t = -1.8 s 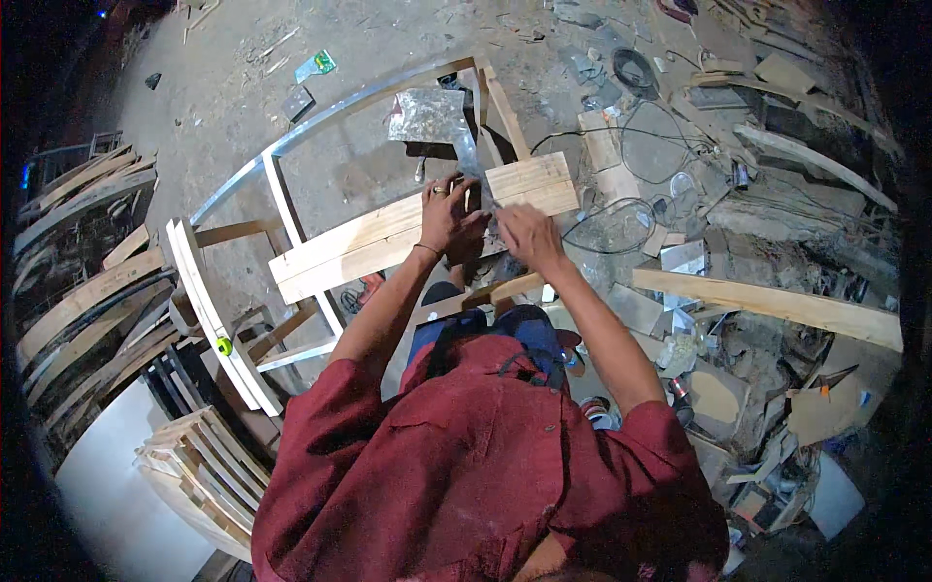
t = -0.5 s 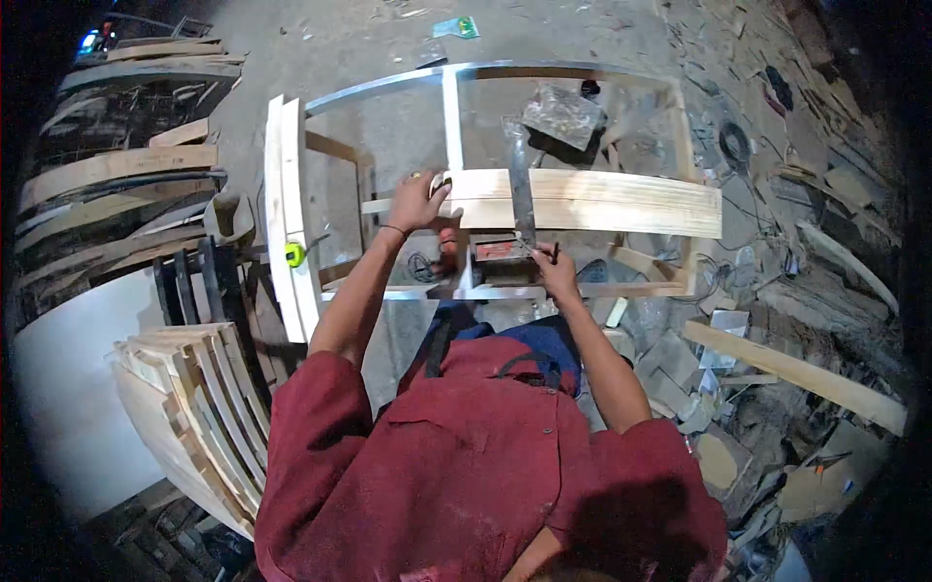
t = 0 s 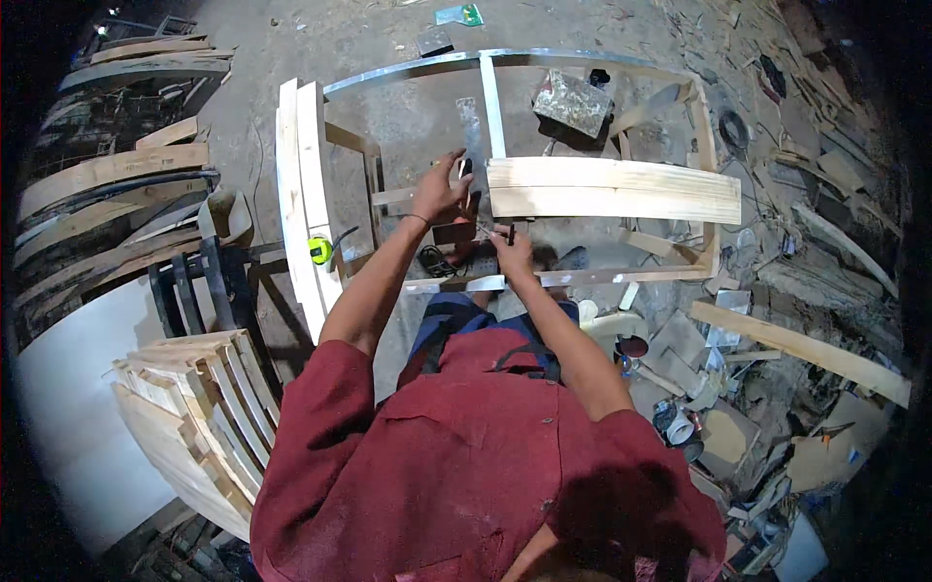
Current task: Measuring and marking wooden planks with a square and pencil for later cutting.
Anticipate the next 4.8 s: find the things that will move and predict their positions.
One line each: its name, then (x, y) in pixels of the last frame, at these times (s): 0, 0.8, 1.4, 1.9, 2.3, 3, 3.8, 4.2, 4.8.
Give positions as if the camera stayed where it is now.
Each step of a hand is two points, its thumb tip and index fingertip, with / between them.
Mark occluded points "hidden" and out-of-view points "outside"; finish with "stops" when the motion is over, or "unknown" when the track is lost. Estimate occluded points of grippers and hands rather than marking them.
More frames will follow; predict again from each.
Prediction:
dark pencil: (511, 234) (509, 235) (507, 234) (511, 230) (508, 228) (506, 227) (517, 222) (498, 199) (494, 207)
right hand: (492, 234)/(495, 230) (489, 232)/(493, 225) (492, 231)/(495, 229) (495, 229)/(498, 226) (492, 229)/(495, 226) (491, 230)/(495, 225) (504, 219)/(508, 216) (497, 203)/(499, 186) (497, 218)/(496, 207)

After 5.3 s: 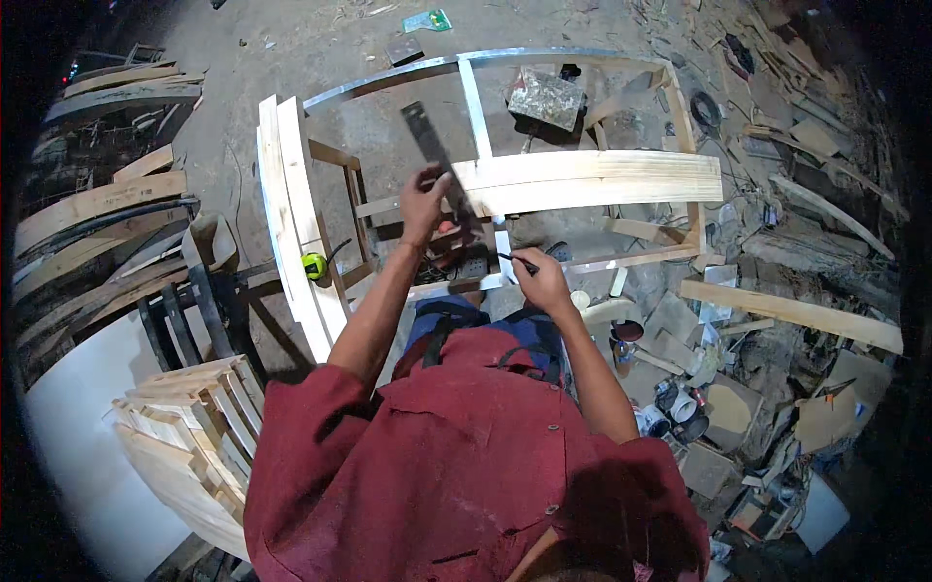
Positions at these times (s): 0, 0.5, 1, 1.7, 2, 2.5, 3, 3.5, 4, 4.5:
pale wooden plank: (590, 166) (590, 166) (590, 166) (627, 165) (645, 181) (624, 146) (632, 161) (644, 169) (625, 175) (617, 163)
pale wooden plank: (590, 192) (590, 192) (590, 192) (639, 191) (641, 200) (635, 182) (635, 182) (628, 185) (615, 195) (610, 178)
steel try square with red handle: (444, 172) (318, 316) (322, 326) (338, 312) stops
dark pencil: (520, 262) (526, 273) (579, 277) (651, 336) (659, 344) (694, 304) (673, 327) (688, 309) (700, 337) (669, 334)
left hand: (445, 181)/(435, 170) (308, 299)/(300, 303) (320, 272)/(295, 285) (623, 195)/(630, 158) (617, 216)/(627, 170) (604, 143)/(595, 130) (597, 196)/(616, 140) (609, 183)/(616, 155) (602, 179)/(587, 181) (491, 153)/(472, 143)
right hand: (516, 262)/(514, 255) (521, 275)/(520, 266) (572, 270)/(571, 269) (646, 329)/(643, 338) (659, 338)/(653, 348) (690, 296)/(680, 301) (670, 322)/(663, 331) (682, 303)/(675, 309) (694, 329)/(687, 334) (664, 329)/(659, 334)

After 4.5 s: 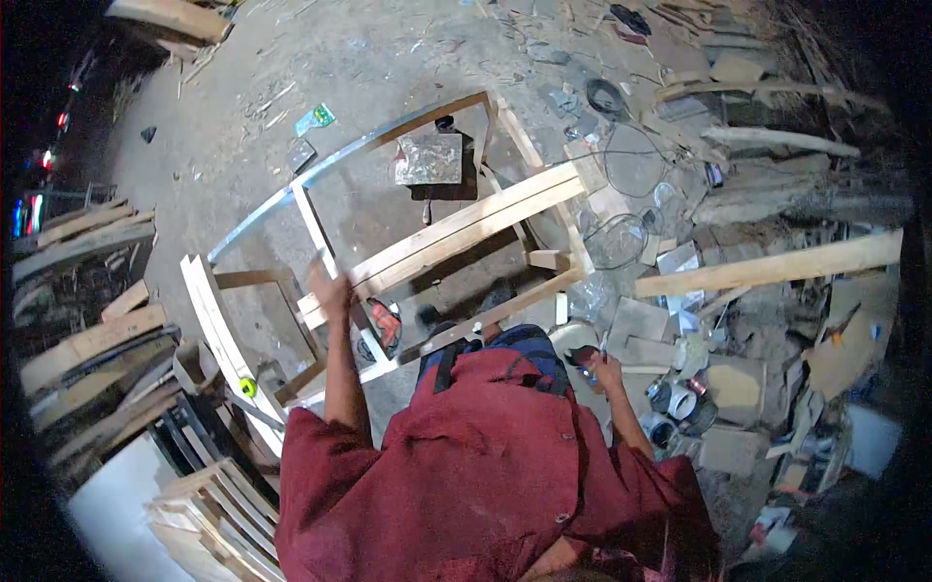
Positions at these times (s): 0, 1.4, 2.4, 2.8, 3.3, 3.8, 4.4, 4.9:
steel try square with red handle: (259, 413) (310, 339) (564, 154) (551, 156) (554, 158) (550, 161) (539, 178) (520, 186)
dark pencil: (603, 356) hidden (599, 192) (578, 203) (581, 209) (576, 208) (575, 234) (550, 235)
left hand: (338, 262)/(324, 258) (315, 326)/(315, 336) (505, 226)/(493, 190) (502, 224)/(495, 196) (521, 225)/(501, 187) (518, 223)/(499, 186) (523, 210)/(510, 178) (524, 199)/(511, 176)
right hand: (596, 354)/(593, 360) (398, 341)/(397, 316) (588, 193)/(590, 192) (565, 200)/(569, 200) (572, 203)/(572, 199) (569, 204)/(571, 202) (565, 228)/(562, 223) (533, 229)/(534, 228)

